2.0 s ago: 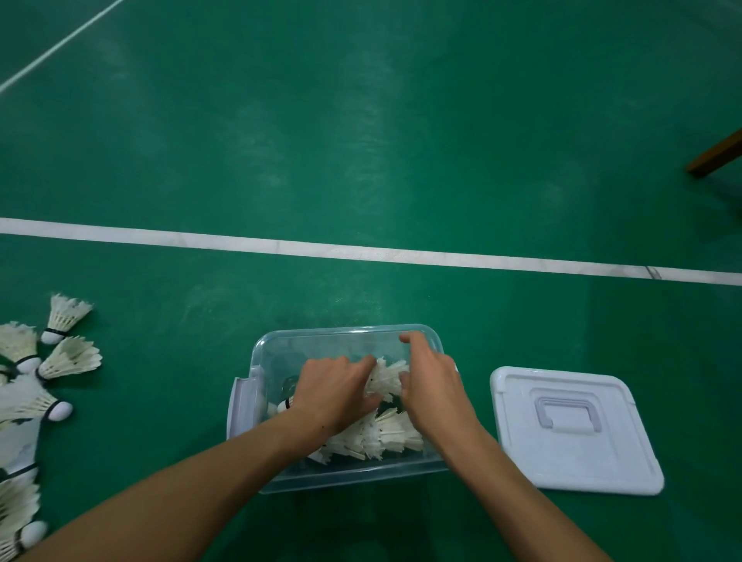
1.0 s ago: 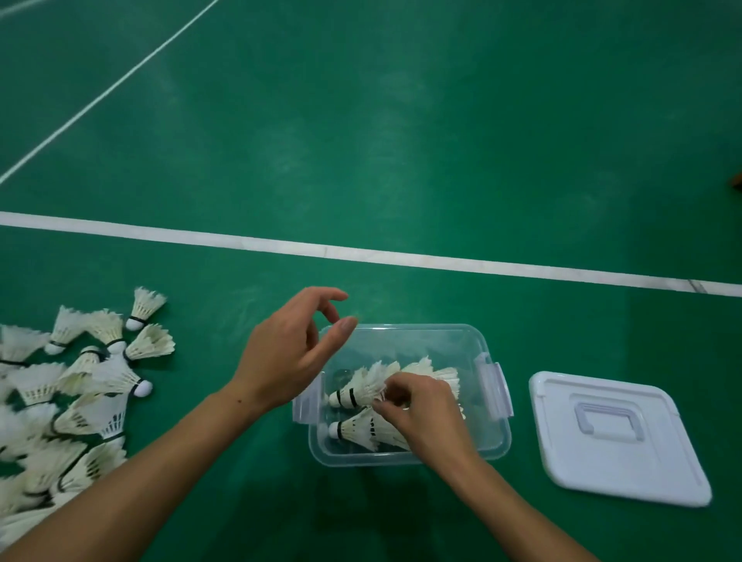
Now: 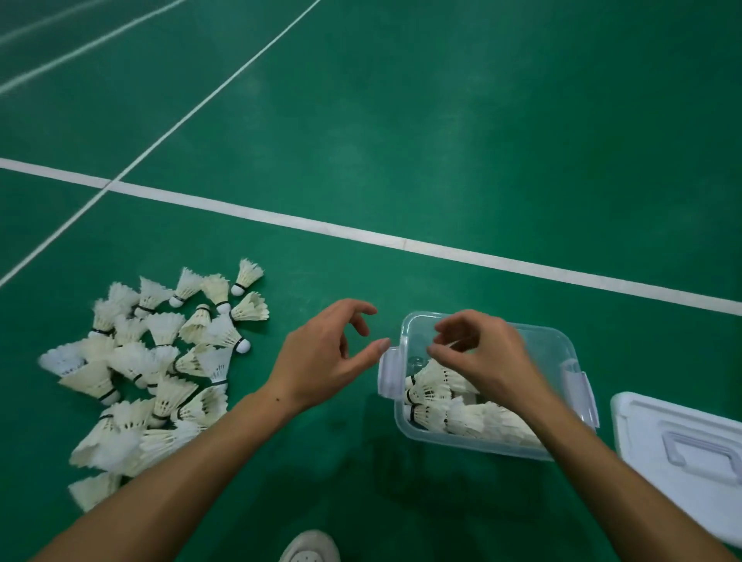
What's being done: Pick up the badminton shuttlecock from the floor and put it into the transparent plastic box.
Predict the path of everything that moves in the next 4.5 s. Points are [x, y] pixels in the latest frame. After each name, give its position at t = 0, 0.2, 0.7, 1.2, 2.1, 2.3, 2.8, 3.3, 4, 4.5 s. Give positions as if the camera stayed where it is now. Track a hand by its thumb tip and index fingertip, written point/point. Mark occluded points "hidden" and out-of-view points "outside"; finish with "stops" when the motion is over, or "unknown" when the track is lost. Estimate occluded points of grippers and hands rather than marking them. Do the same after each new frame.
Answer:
cream feather shuttlecock: [249, 308] [249, 308] [249, 308] [246, 308] [292, 309] [303, 303] [434, 296] [468, 381] stops
white feather shuttlecock: [225, 335] [225, 335] [225, 335] [225, 335] [225, 327] [227, 322] [378, 295] [438, 340] [451, 349] [500, 349]
cream feather shuttlecock: [196, 324] [196, 324] [196, 324] [208, 311] [203, 302] [202, 300] [352, 262] [413, 303] [437, 307] [442, 292]
left hand: [387, 340]/[375, 313] [338, 337]/[323, 310] [236, 334]/[214, 318] [234, 323]/[217, 311] [221, 318]/[212, 321] [223, 311]/[215, 317] [374, 296]/[360, 296] [430, 343]/[422, 343] [448, 345]/[441, 342] [467, 324]/[447, 319]
right hand: [427, 351]/[437, 334] [360, 336]/[369, 318] [272, 315]/[278, 303] [249, 314]/[241, 305] [302, 316]/[294, 310] [312, 310]/[306, 304] [443, 311]/[444, 289] [476, 391]/[479, 367] [467, 370]/[479, 324] [489, 372]/[497, 325]

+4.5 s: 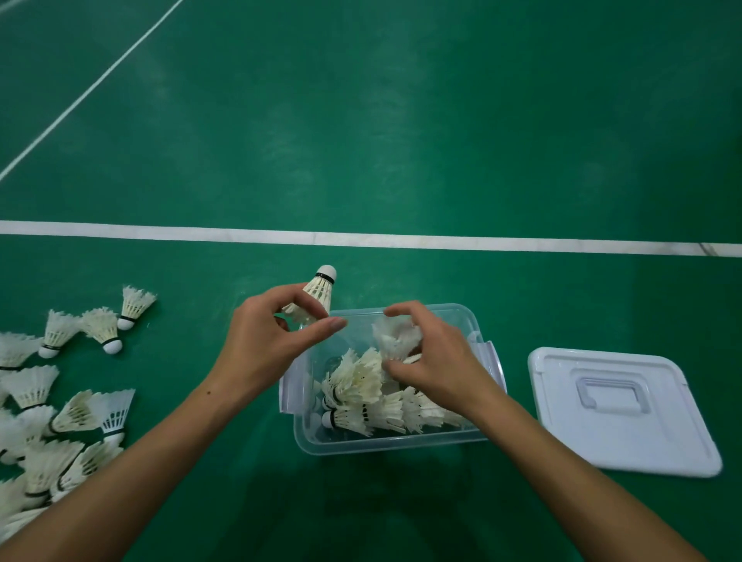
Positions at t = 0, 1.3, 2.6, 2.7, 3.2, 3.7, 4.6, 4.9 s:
cream feather shuttlecock: [314, 293] [361, 321] [383, 373] [381, 373] hidden hidden hidden hidden
bluish-white shuttlecock: [112, 413] [112, 413] [112, 413] [112, 413] [112, 413] [112, 413] [125, 408] [147, 380]
cream feather shuttlecock: [74, 414] [74, 414] [74, 414] [74, 414] [74, 414] [74, 414] [91, 424] [96, 391]
cream feather shuttlecock: [46, 467] [46, 467] [46, 467] [46, 467] [46, 467] [46, 467] [46, 467] [89, 452]
left hand: [341, 325]/[322, 323] [371, 320]/[352, 277] [374, 391]/[379, 335] [378, 392]/[377, 331] [213, 376]/[191, 338] [59, 429]/[29, 397] [84, 439]/[99, 393] [83, 415]/[83, 374]
right hand: [385, 366]/[387, 314] [361, 353]/[378, 326] [398, 369]/[394, 349] [399, 365]/[397, 337] [252, 360]/[253, 335] [116, 403]/[120, 384] [122, 397]/[110, 378] [142, 376]/[132, 347]

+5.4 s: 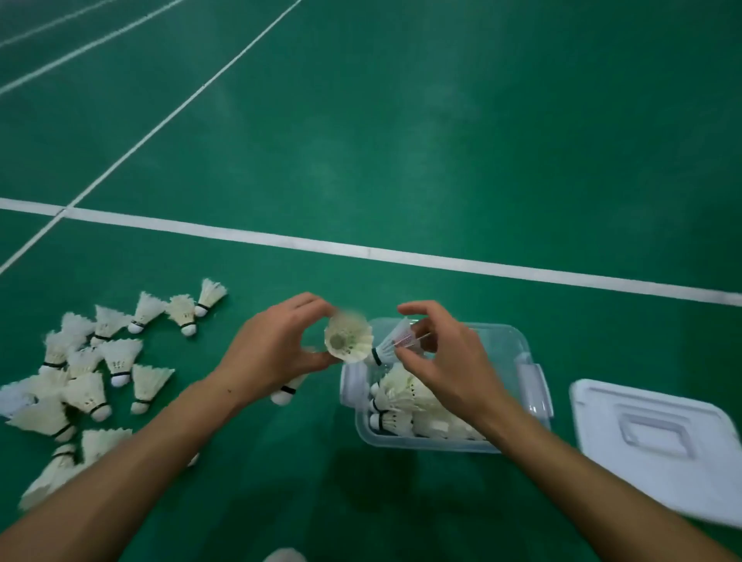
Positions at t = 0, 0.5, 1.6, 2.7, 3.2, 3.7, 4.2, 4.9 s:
bluish-white shuttlecock: [397, 342] [486, 372] [465, 389] hidden hidden [519, 348] [504, 366] [480, 375]
cream feather shuttlecock: [348, 336] [420, 376] [462, 352] [464, 373] [474, 372] [486, 371] hidden hidden
cream feather shuttlecock: [289, 388] [359, 406] hidden hidden hidden hidden hidden hidden
left hand: [340, 360]/[339, 319] [411, 387]/[421, 353] [466, 369]/[467, 327] [469, 396]/[459, 342] [502, 376]/[498, 305] [490, 394]/[478, 334] [481, 399]/[468, 357] [485, 395]/[474, 359]
right hand: [397, 349]/[399, 312] [488, 374]/[492, 344] [471, 368]/[482, 337] [470, 388]/[474, 356] [464, 387]/[465, 362] [522, 366]/[534, 357] [497, 385]/[505, 375] [489, 388]/[490, 366]

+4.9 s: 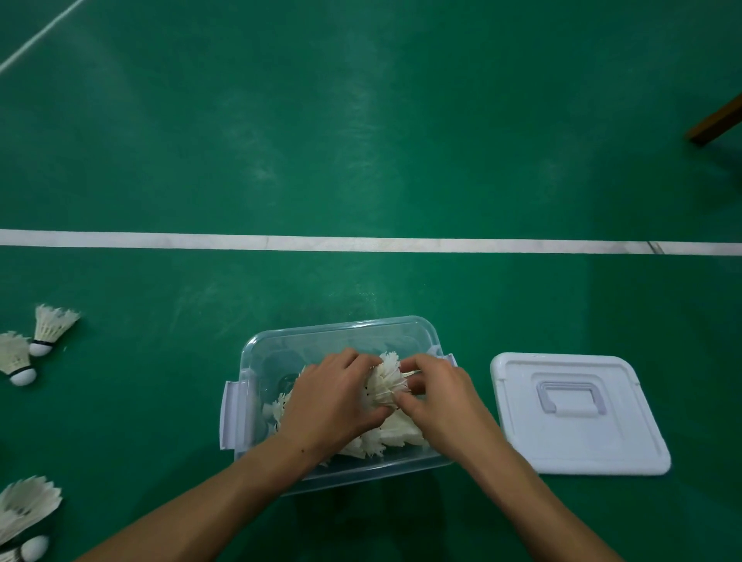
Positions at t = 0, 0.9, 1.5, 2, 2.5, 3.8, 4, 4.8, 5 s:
ragged feather shuttlecock: [26, 506] [26, 506] [26, 506] outside [9, 509] [288, 376] stops
white feather shuttlecock: [21, 552] [21, 552] [21, 552] outside [37, 550] [239, 344] [257, 340] [321, 328] [354, 340]
white feather shuttlecock: hidden hidden hidden hidden hidden [216, 425] [230, 415] [277, 396] [245, 389]
left hand: [395, 403]/[383, 360] [246, 393]/[223, 348] outside outside outside [242, 372]/[227, 348] [254, 368]/[243, 341] [301, 378]/[287, 324] [269, 369]/[255, 329]
right hand: [399, 392]/[400, 366] [273, 370]/[284, 336] [22, 489]/[31, 449] [3, 532]/outside [31, 495]/[5, 483] [296, 371]/[306, 357] [285, 377]/[302, 360] [338, 336]/[325, 327] [373, 339]/[376, 326]

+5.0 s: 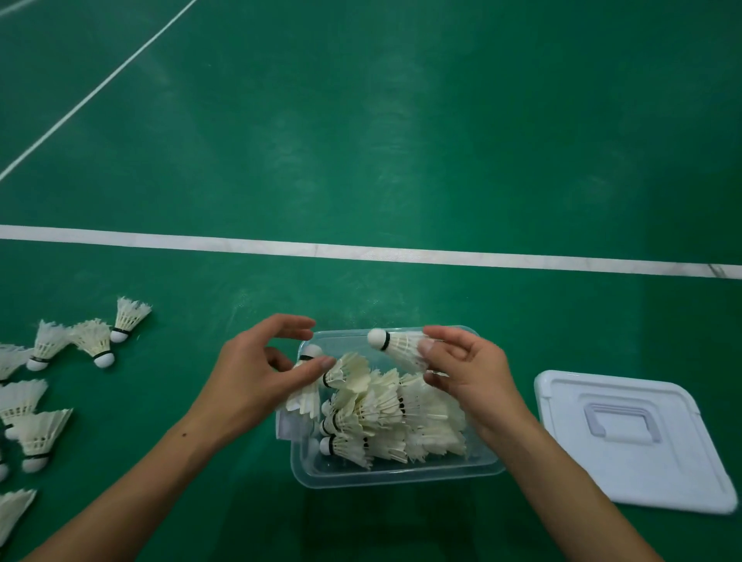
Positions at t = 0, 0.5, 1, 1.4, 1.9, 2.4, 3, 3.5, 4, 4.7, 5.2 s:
white feather shuttlecock: [401, 346] [367, 366] hidden hidden hidden hidden hidden hidden hidden hidden hidden
white feather shuttlecock: [306, 382] [299, 379] [325, 358] [350, 342] [361, 363] [366, 366] [363, 366] hidden hidden hidden hidden
left hand: [329, 366]/[315, 328] [317, 357]/[306, 334] [326, 334]/[318, 325] [347, 328]/[334, 326] [346, 392]/[333, 356] [349, 395]/[344, 352] [355, 377]/[342, 345] [174, 395]/[146, 373] outside outside outside
right hand: [423, 346]/[426, 334] [371, 367]/[380, 353] [369, 365]/[377, 353] [379, 336]/[365, 344] [373, 366]/[375, 360] [368, 370]/[374, 363] [380, 361]/[388, 346] [199, 407]/[209, 374] [23, 525]/[35, 489] outside outside/[19, 531]

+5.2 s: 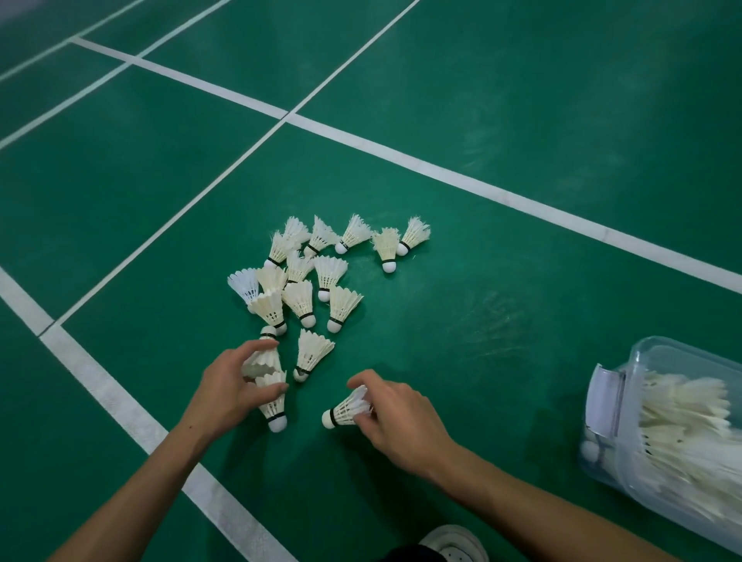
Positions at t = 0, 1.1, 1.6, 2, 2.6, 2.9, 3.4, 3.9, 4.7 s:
white feather shuttlecock: [348, 409] outside [738, 407] outside outside outside hidden hidden hidden
cream feather shuttlecock: [263, 356] outside outside outside outside outside outside outside outside
cream feather shuttlecock: [272, 402] outside outside outside outside outside outside outside outside
left hand: [290, 390]/[283, 346] outside outside outside outside [734, 405]/outside outside outside [716, 441]/[716, 399]
right hand: [357, 408]/[350, 379] outside [725, 418]/outside outside outside outside outside outside outside

